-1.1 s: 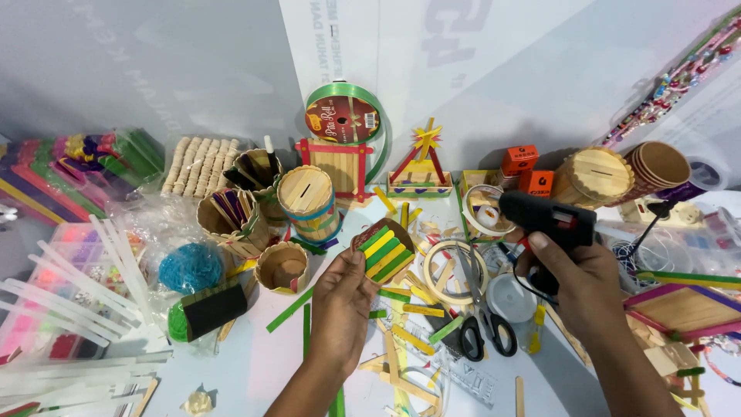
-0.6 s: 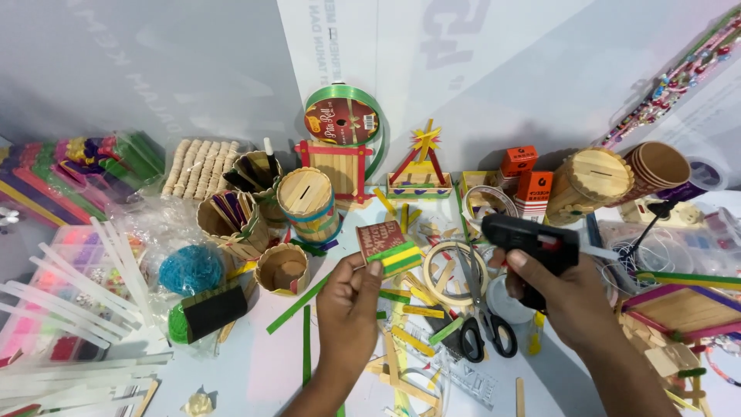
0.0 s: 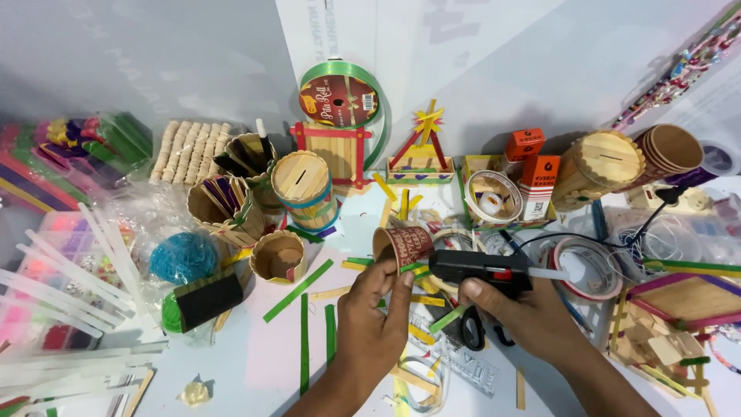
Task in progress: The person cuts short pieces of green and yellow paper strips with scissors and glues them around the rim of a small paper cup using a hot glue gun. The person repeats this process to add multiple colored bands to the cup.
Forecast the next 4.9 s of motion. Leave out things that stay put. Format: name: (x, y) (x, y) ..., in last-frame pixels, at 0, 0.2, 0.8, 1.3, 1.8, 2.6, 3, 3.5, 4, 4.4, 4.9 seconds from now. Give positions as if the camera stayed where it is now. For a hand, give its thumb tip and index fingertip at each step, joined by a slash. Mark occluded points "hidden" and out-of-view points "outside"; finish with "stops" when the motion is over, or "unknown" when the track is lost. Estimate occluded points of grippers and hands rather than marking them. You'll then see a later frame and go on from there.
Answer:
small paper cup with green and yellow strips: (404, 249) (405, 250) (407, 251) (406, 250) (405, 249) (402, 248) (401, 248) (398, 246) (366, 225) (355, 216) (370, 223)
black hot glue gun: (484, 273) (478, 275) (474, 274) (474, 273) (479, 269) (485, 262) (489, 258) (603, 190) (614, 142) (614, 152) (614, 152)
left hand: (410, 279)/(409, 264) (411, 280)/(411, 268) (414, 283)/(413, 271) (412, 282)/(412, 266) (410, 282)/(408, 267) (407, 280)/(405, 262) (403, 280)/(401, 265) (396, 277)/(393, 257) (363, 256)/(364, 245) (348, 247)/(355, 240) (361, 251)/(368, 241)
right hand: (467, 282)/(466, 301) (463, 284)/(462, 295) (459, 284)/(460, 303) (460, 282)/(461, 306) (463, 277)/(462, 301) (469, 268)/(477, 298) (473, 265)/(482, 294) (578, 205)/(596, 186) (579, 173)/(642, 135) (545, 221)/(544, 196) (417, 304)/(421, 305)

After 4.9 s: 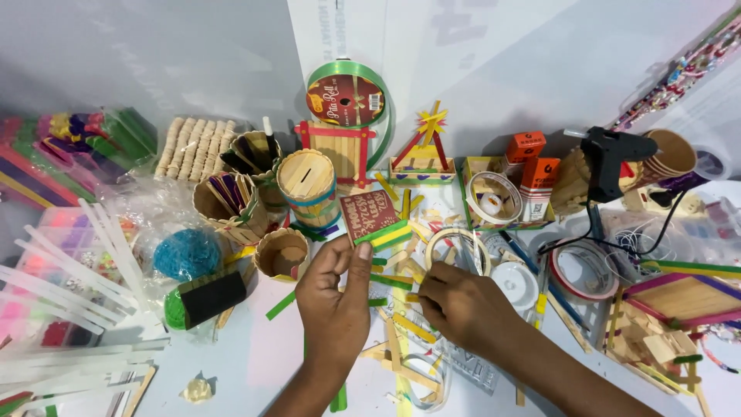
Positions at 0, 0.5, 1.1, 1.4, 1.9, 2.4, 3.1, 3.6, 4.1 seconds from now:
small paper cup with green and yellow strips: (375, 220) (381, 224) (396, 234) (406, 238) (402, 237) (395, 235) (403, 239) stops
short yellow strip: (413, 298) (415, 304) (452, 245) (422, 246) (410, 252) (437, 248) (416, 251) (409, 252) (408, 251)
left hand: (366, 248)/(373, 239) (371, 250)/(378, 244) (393, 263)/(397, 255) (405, 267)/(408, 254) (404, 266)/(404, 252) (398, 264)/(399, 255) (405, 269)/(405, 254) stops
right hand: (418, 302)/(422, 303) (422, 306)/(422, 310) (475, 240)/(480, 238) (445, 238)/(446, 230) (435, 243)/(440, 239) (465, 261)/(466, 251) (438, 244)/(435, 239) (430, 241)/(426, 238) (427, 238)/(431, 235)

